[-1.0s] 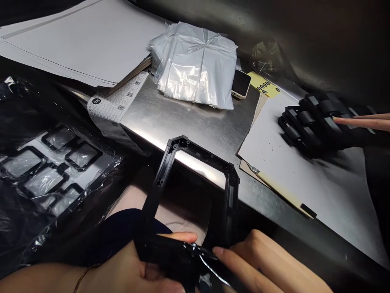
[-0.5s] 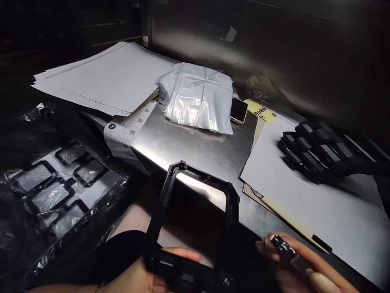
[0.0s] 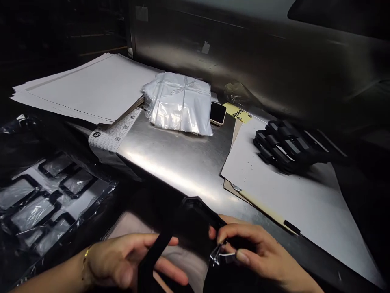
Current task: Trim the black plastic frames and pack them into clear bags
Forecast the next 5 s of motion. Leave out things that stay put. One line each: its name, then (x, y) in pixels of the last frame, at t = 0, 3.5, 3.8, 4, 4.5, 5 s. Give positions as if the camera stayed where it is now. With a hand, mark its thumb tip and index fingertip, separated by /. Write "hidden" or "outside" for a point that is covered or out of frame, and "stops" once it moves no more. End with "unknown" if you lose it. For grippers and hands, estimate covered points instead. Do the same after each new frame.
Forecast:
black plastic frame: (182, 248) hidden (106, 201) (123, 207) (136, 207) (134, 230)
small metal cutting pliers: (222, 256) (231, 166) stops
clear plastic bag: hidden (176, 105) (183, 121) (191, 134) (184, 159) (178, 229)
right hand: (228, 255)/(215, 250) (183, 117)/(183, 115) (188, 128)/(188, 130) (196, 137)/(196, 139) (160, 184)/(165, 189) (194, 239)/(194, 240)

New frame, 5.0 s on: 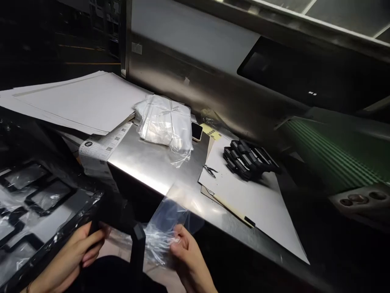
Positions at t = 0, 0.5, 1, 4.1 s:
black plastic frame: (122, 236) (138, 253) (120, 278) hidden
clear plastic bag: (165, 228) (157, 227) (151, 262) hidden
large white paper sheet: (76, 101) (76, 101) (76, 101) outside
left hand: (108, 226)/(105, 234) (132, 237)/(131, 224) (110, 247)/(104, 263) (69, 213)/(73, 206)
right hand: (178, 233)/(178, 238) (153, 233)/(151, 246) outside (43, 166)/(34, 157)

